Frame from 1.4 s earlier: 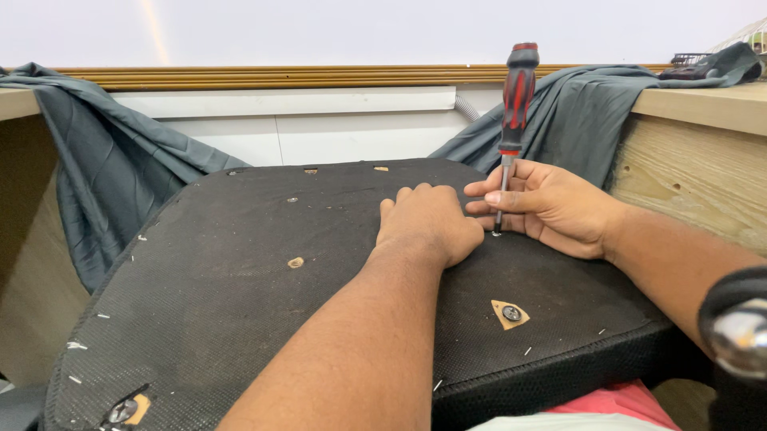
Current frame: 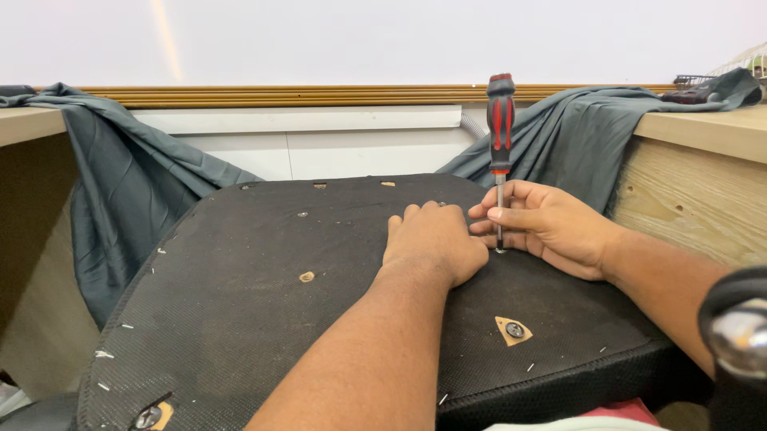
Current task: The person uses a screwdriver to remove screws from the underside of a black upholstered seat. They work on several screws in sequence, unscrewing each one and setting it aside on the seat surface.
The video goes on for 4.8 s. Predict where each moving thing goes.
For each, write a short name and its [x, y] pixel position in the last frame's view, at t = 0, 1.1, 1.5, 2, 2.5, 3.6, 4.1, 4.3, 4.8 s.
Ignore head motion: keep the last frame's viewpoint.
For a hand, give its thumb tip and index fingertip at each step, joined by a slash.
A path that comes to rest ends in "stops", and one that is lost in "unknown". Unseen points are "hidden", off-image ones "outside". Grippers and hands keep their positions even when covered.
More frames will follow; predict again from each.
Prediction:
red and black screwdriver: [501, 148] [497, 147] [491, 148] [509, 148] [505, 147] [488, 153] [514, 152] [509, 155] [522, 152]
left hand: [474, 246]/[455, 230] [476, 246]/[454, 230] [470, 250]/[457, 235] [468, 249]/[459, 241] [462, 247]/[461, 240] [458, 250]/[460, 247] stops

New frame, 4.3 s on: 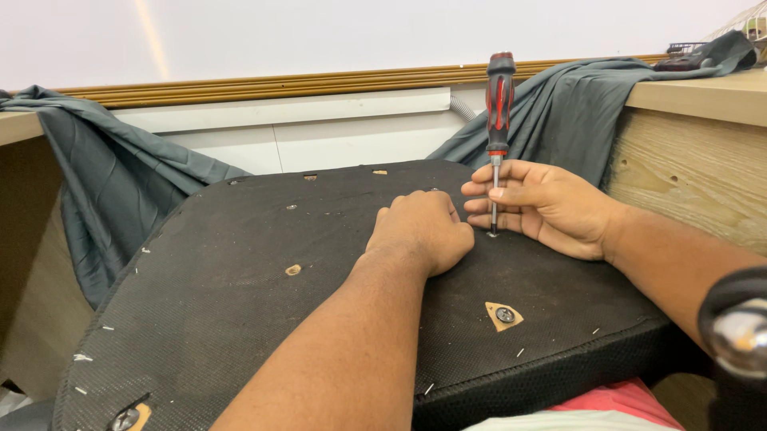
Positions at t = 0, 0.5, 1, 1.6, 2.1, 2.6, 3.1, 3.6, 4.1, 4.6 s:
red and black screwdriver: [499, 129] [512, 126] [489, 126] [473, 105] [366, 136] [375, 140] [372, 141] [373, 144] [372, 144] [361, 142]
dark metal screw: hidden hidden hidden hidden [344, 260] [355, 264] [358, 266] [304, 260] [295, 268] hidden
left hand: [452, 234]/[454, 231] [450, 236]/[455, 231] [452, 235]/[454, 231] [411, 234]/[398, 234] [352, 246]/[342, 246] [347, 246]/[337, 247] [362, 249]/[337, 251] [293, 248]/[277, 228] [300, 249]/[280, 226] [299, 259]/[303, 247]
right hand: [493, 189]/[477, 183] [491, 195]/[473, 186] [482, 197]/[474, 188] [457, 176]/[455, 165] [358, 209]/[359, 198] [361, 210]/[361, 199] [363, 212]/[361, 200] [361, 213]/[361, 201] [361, 214]/[360, 203] [351, 214]/[348, 203]

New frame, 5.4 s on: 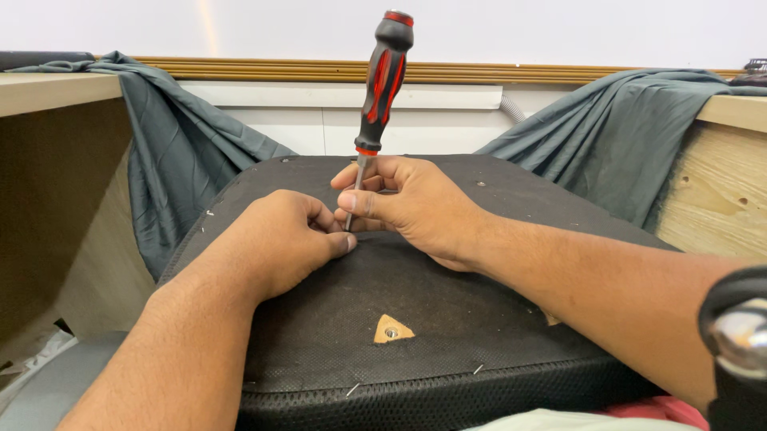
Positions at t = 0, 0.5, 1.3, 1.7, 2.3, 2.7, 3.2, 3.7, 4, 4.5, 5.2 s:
red and black screwdriver: [374, 117] [367, 118] [351, 122] [348, 125] [355, 124] [339, 125] [335, 122] [366, 126] [333, 124] [349, 125] [322, 132]
left hand: [353, 246]/[332, 246] [354, 237]/[339, 236] [356, 209]/[347, 201] [356, 200]/[340, 195] [355, 205]/[349, 210] [356, 206]/[339, 202] [352, 197]/[355, 207] [352, 197]/[354, 207] [354, 202]/[349, 213] [352, 205]/[345, 212] [347, 202]/[344, 201]
right hand: [348, 200]/[339, 189] [346, 185]/[326, 191] [346, 184]/[334, 186] [351, 181]/[335, 185] [357, 179]/[329, 182] [356, 178]/[326, 184] [361, 178]/[331, 179] [362, 179]/[335, 178] [355, 180]/[320, 185] [356, 184]/[330, 178] [359, 183]/[333, 179]

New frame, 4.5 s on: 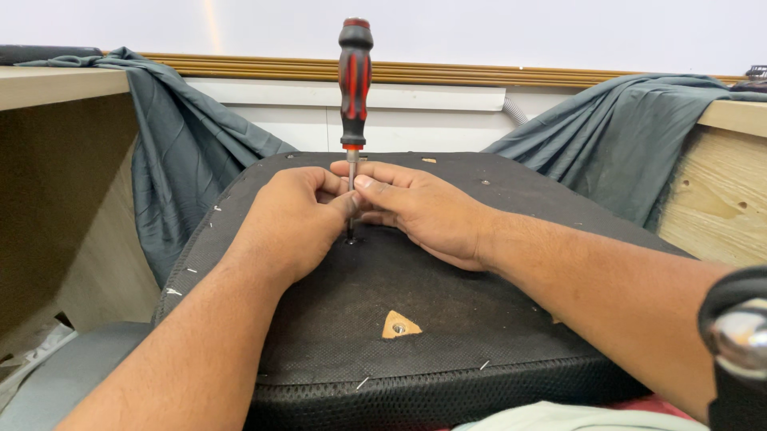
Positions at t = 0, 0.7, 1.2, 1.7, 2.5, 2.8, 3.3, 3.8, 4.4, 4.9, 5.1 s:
red and black screwdriver: [354, 120] [327, 126] [357, 122] [361, 119] [367, 118] [365, 118] [362, 119] [367, 125] [445, 117] [543, 122] [564, 122]
left hand: [356, 200]/[348, 206] [350, 197]/[347, 196] [355, 192]/[353, 201] [364, 193]/[369, 208] [362, 197]/[358, 203] [363, 200]/[354, 203] [360, 201]/[358, 204] [354, 207]/[346, 191] [367, 212]/[361, 192] [468, 231]/[419, 201] [504, 241]/[449, 203]
right hand: [360, 178]/[333, 172] [363, 177]/[337, 174] [360, 180]/[333, 181] [360, 179]/[330, 178] [366, 175]/[338, 176] [366, 175]/[338, 174] [365, 175]/[338, 178] [367, 177]/[342, 177] [420, 150]/[411, 161] [528, 156]/[516, 166] [549, 156]/[537, 166]

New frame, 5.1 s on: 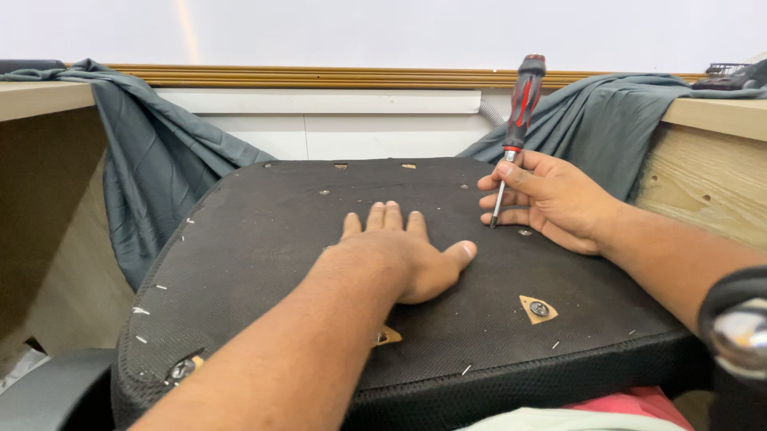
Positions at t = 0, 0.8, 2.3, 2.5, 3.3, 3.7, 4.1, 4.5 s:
red and black screwdriver: [516, 132] [529, 137] [544, 133] [536, 132] [545, 132] [534, 127] [503, 135] [492, 135]
dark metal screw: [525, 232] hidden hidden hidden [509, 233] hidden hidden hidden
left hand: [470, 247]/[416, 212] [513, 229]/[502, 232] [529, 223]/[516, 214] [519, 223]/[519, 206] [524, 219]/[518, 214] [516, 214]/[502, 210] [514, 223]/[496, 192] [509, 221]/[500, 203]
right hand: [505, 164]/[495, 174] [520, 165]/[504, 180] [521, 155]/[488, 172] [515, 156]/[489, 176] [499, 158]/[474, 181] [489, 157]/[468, 185] [477, 165]/[467, 193] [481, 164]/[463, 189]

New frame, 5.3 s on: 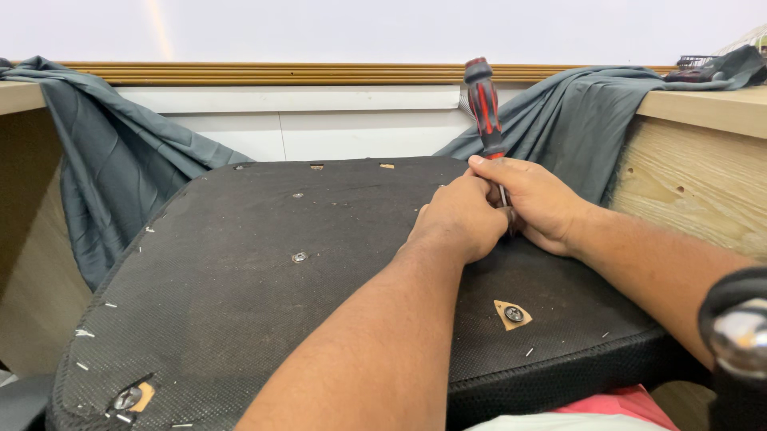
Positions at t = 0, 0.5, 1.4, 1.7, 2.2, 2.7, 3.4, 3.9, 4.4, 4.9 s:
red and black screwdriver: [490, 136] [519, 135] [525, 130] [522, 131] [523, 133] [539, 134] [517, 129] [518, 131] [541, 135] [541, 132]
left hand: [515, 219]/[500, 198] [521, 238]/[506, 220] [484, 240]/[496, 227] [495, 235]/[497, 227] [515, 228]/[494, 217] [515, 215]/[498, 211] [506, 214]/[492, 201] [500, 219]/[499, 203] [494, 238]/[495, 220] [501, 244]/[503, 239]
right hand: [479, 156]/[468, 181] [497, 146]/[481, 177] [493, 147]/[498, 192] [488, 150]/[497, 194] [491, 150]/[485, 191] [487, 158]/[466, 182] [482, 162]/[458, 184] [480, 160]/[458, 187] [517, 144]/[496, 170] [516, 145]/[496, 172]

